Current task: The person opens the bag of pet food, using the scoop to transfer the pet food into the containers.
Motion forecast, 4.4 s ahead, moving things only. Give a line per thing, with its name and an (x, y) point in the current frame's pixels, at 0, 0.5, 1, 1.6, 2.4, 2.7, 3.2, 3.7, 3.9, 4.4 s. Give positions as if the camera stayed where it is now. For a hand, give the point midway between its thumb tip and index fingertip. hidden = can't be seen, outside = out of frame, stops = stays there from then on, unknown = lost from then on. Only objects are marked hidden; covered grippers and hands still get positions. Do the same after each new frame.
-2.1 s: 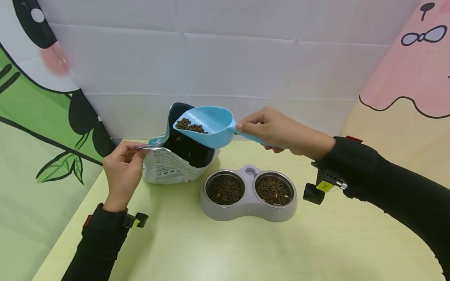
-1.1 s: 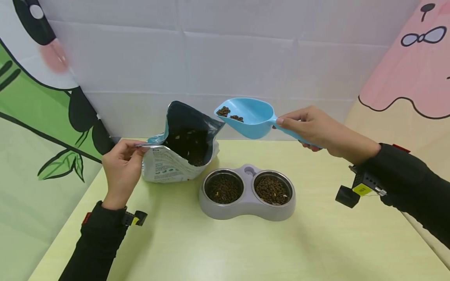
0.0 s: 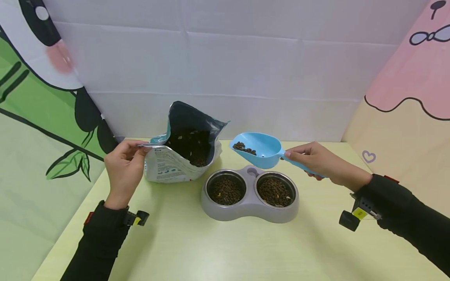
blue plastic scoop: (263, 150) (256, 171) (255, 175) (251, 175) (247, 171) (242, 169) (239, 167) (251, 163) (259, 162) (285, 155)
right hand: (277, 157) (269, 175) (264, 177) (259, 176) (254, 173) (250, 173) (251, 174) (258, 168) (266, 167) (293, 164)

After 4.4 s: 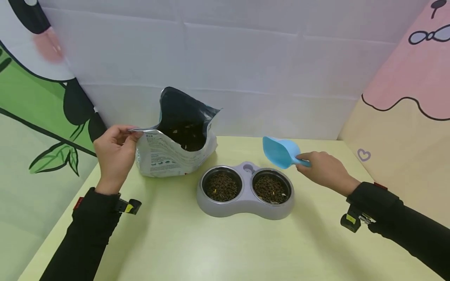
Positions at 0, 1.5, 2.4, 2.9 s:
white pet food bag: (176, 139) (169, 124) stops
blue plastic scoop: (283, 153) (319, 178) (314, 186) (313, 186)
left hand: (133, 131) (124, 98) stops
right hand: (291, 162) (324, 195) (322, 205) (320, 207)

